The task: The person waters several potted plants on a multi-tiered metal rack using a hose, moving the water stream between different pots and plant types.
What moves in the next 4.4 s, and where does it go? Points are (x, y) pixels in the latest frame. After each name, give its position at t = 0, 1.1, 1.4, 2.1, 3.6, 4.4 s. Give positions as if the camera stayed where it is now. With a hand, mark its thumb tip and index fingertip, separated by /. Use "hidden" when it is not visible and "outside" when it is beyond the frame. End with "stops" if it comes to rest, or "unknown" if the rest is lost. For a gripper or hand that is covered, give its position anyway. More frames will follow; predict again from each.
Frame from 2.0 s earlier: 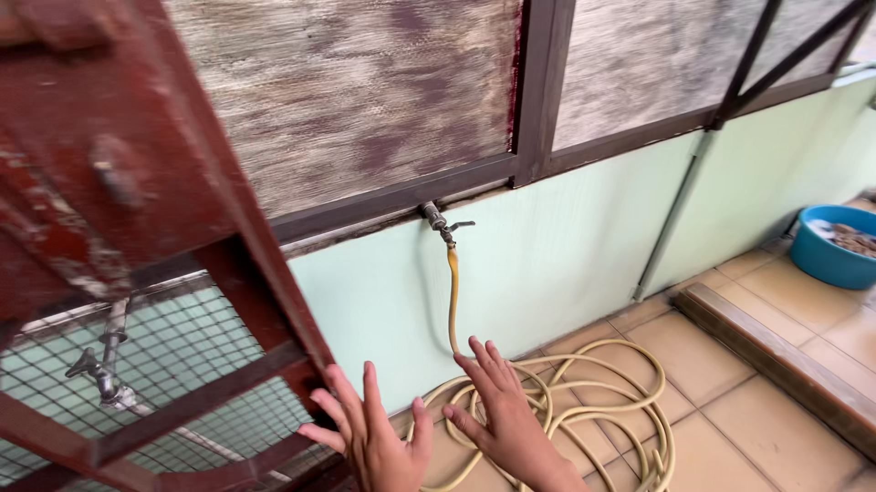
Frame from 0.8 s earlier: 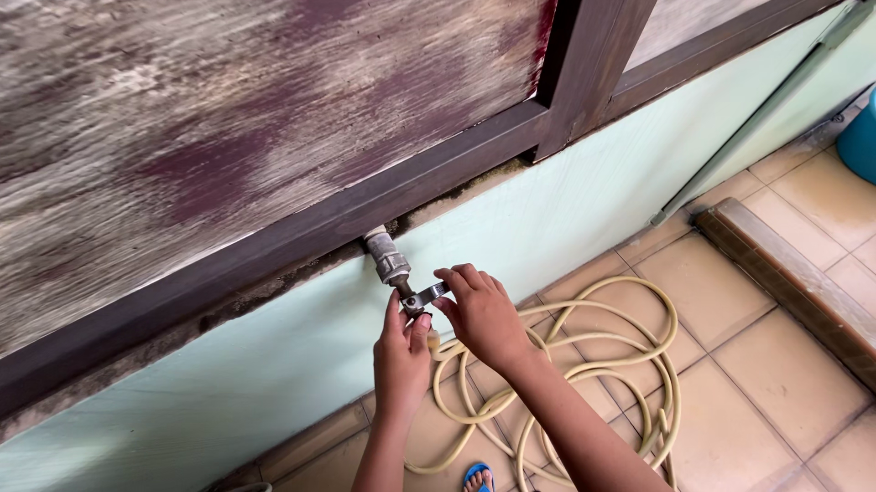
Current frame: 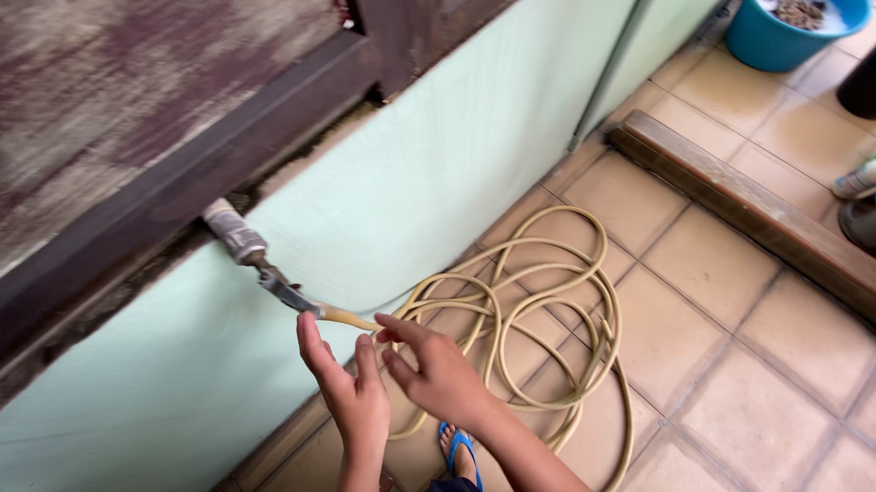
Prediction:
yellow garden hose: (504, 325) (504, 325) (504, 325) (637, 452) hidden hidden
left hand: (361, 339)/(309, 314) (566, 488)/(557, 480) (542, 460)/(537, 456) (638, 458)/(622, 446) unknown
right hand: (388, 355)/(380, 316) (624, 476)/(624, 468) (621, 459)/(623, 452) outside outside outside

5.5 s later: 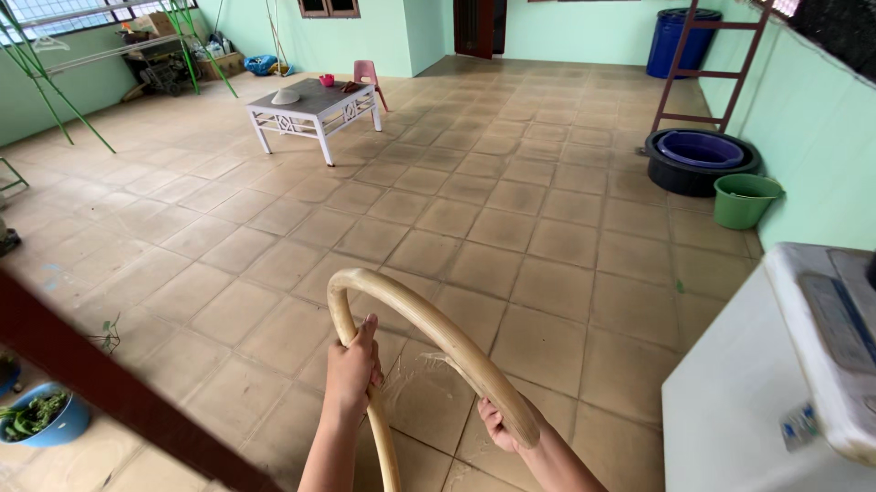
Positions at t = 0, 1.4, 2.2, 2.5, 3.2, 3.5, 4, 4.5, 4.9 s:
yellow garden hose: (431, 325) (339, 166) (274, 125) (259, 138) (217, 116) (184, 107) (141, 102) (112, 88) (98, 85)
left hand: (373, 317)/(366, 350) (317, 145)/(317, 152) (257, 102)/(265, 103) (231, 121)/(235, 125) (190, 150)/(189, 157) (161, 93)/(172, 103) (138, 105)/(146, 108) (105, 88)/(112, 91) (93, 86)/(100, 89)
right hand: (494, 383)/(489, 397) (380, 183)/(384, 182) (303, 130)/(307, 129) (280, 125)/(282, 125) (198, 97)/(199, 98) (160, 86)/(159, 98) (137, 94)/(136, 97) (103, 77)/(104, 76) (91, 74)/(92, 76)

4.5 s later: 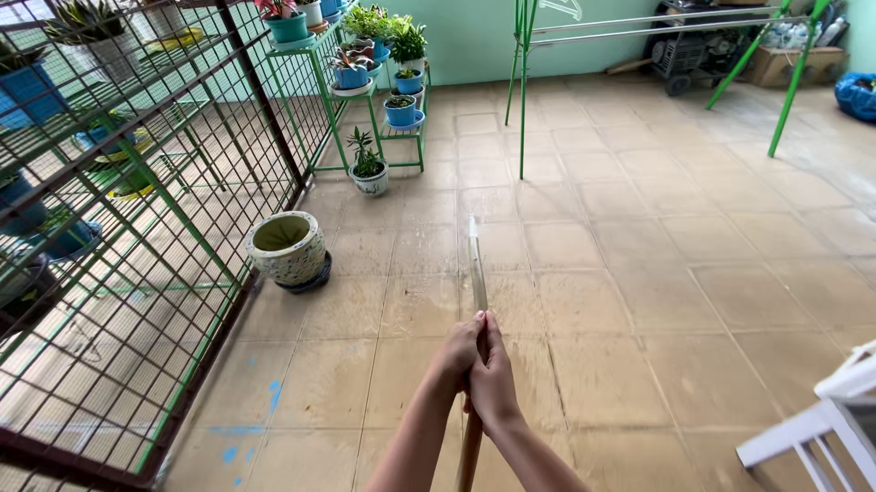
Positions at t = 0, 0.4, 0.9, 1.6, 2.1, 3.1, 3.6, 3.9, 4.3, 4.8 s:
yellow garden hose: (479, 355) (500, 241) (495, 156) (474, 109) (482, 78) (423, 125) (461, 166) (506, 185) (798, 145) (732, 86)
left hand: (479, 313)/(487, 334) (496, 222)/(502, 239) (495, 146)/(499, 158) (476, 81)/(479, 91) (483, 76)/(486, 81) (416, 124)/(429, 128) (460, 207)/(460, 202) (531, 245)/(527, 239) (823, 161)/(814, 165) (702, 119)/(698, 126)
right hand: (471, 346)/(489, 313) (496, 227)/(506, 215) (491, 137)/(500, 131) (472, 77)/(479, 73) (481, 65)/(486, 62) (405, 110)/(407, 118) (411, 94)/(420, 98) (412, 133)/(421, 137) (588, 182)/(594, 177) (501, 121)/(511, 125)

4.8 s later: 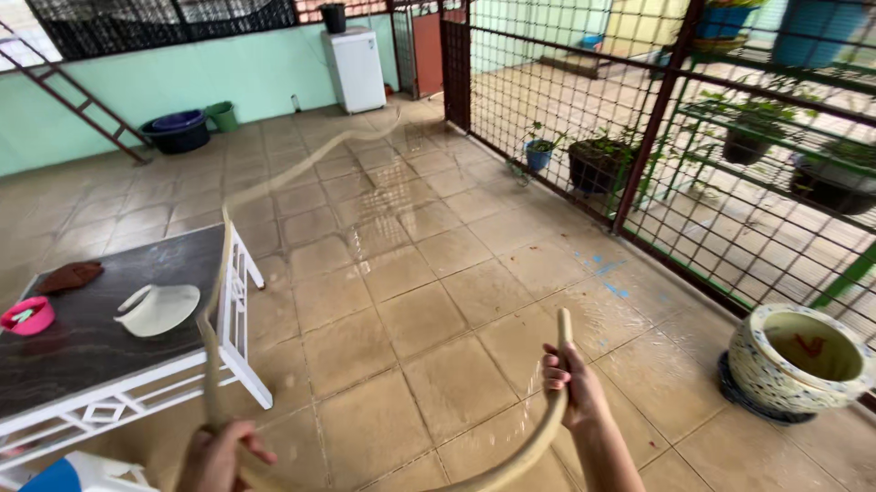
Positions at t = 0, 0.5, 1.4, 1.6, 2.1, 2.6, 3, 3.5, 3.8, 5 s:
yellow garden hose: (212, 355) (415, 395) outside outside outside outside outside outside outside outside
left hand: (244, 422)/(249, 435) outside outside unknown
right hand: (568, 343)/(548, 348) (681, 471)/(661, 460) outside outside outside outside outside outside outside outside

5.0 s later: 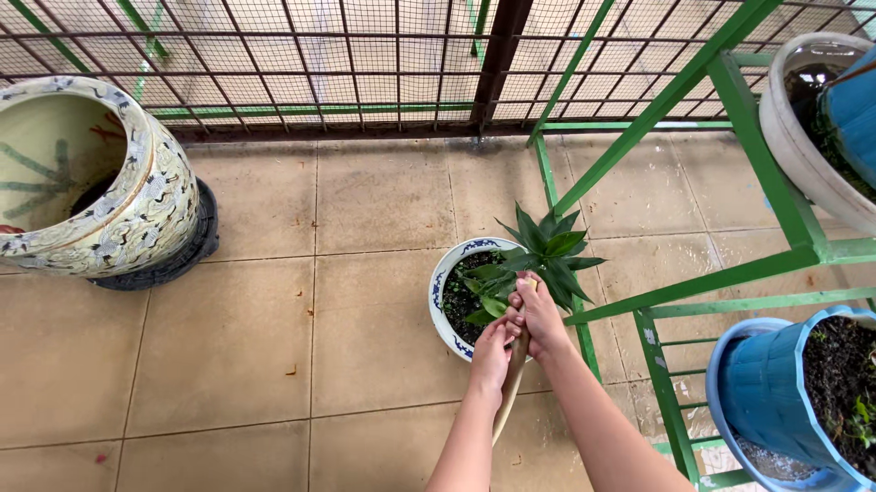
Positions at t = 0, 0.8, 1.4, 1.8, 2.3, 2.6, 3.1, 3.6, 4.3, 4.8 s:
yellow garden hose: (513, 376) (521, 417) (516, 401) (519, 372) (513, 400) (507, 404) (517, 381) (520, 392) (606, 445) outside
left hand: (502, 326)/(515, 317) (516, 334)/(526, 333) (512, 331)/(524, 331) (518, 302)/(529, 301) (504, 333)/(510, 340) (499, 334)/(505, 340) (519, 308)/(529, 306) (520, 321)/(528, 317) (589, 424)/outside outside
right hand: (521, 281)/(520, 275) (521, 317)/(514, 314) (521, 302)/(517, 296) (531, 271)/(528, 265) (510, 301)/(506, 296) (508, 301)/(504, 297) (531, 281)/(529, 273) (531, 290)/(527, 281) (633, 348)/(628, 332) outside

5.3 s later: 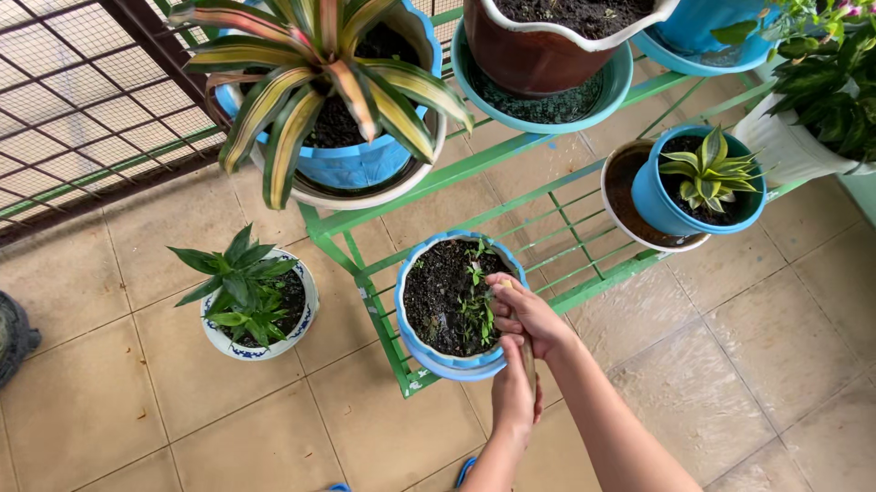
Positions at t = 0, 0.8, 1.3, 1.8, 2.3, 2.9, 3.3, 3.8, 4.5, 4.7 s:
yellow garden hose: (528, 362) (469, 355) (476, 418) (496, 421) (490, 415) (486, 413) (490, 445) (493, 462) (476, 466) (484, 481)
left hand: (503, 342)/(533, 375) (462, 311)/(471, 315) (448, 369)/(459, 366) (465, 355)/(476, 347) (462, 358)/(474, 347) (462, 358)/(475, 346) (459, 360)/(470, 352) (456, 368)/(463, 356) (435, 370)/(438, 352) (443, 383)/(445, 368)
right hand: (497, 288)/(489, 283) (458, 262)/(455, 256) (450, 333)/(445, 328) (480, 320)/(474, 312) (475, 312)/(471, 307) (477, 311)/(475, 305) (467, 345)/(462, 337) (470, 371)/(466, 362) (454, 365)/(449, 355) (460, 389)/(455, 379)

